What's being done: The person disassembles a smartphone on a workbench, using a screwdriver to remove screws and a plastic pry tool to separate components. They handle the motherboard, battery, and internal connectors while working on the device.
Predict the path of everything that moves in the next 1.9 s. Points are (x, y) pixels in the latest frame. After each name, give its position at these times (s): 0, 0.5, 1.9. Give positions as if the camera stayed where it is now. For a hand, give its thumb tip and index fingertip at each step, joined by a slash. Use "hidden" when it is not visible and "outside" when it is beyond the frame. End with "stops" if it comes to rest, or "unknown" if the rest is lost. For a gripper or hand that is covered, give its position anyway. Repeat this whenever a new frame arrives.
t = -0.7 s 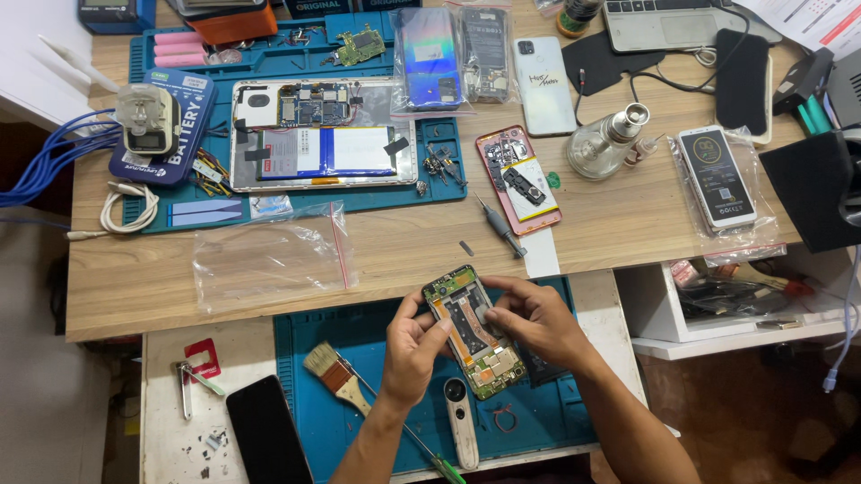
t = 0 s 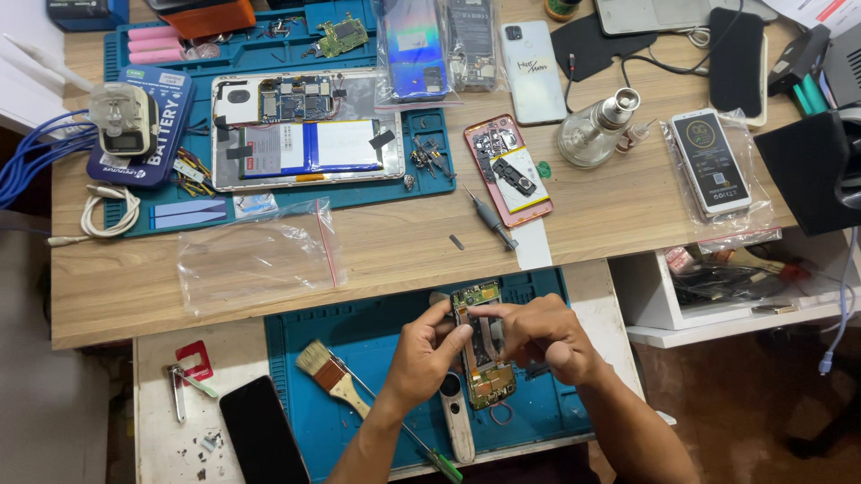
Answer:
right hand: (562, 351)/(509, 366) (567, 352)/(510, 365) (567, 339)/(503, 345)

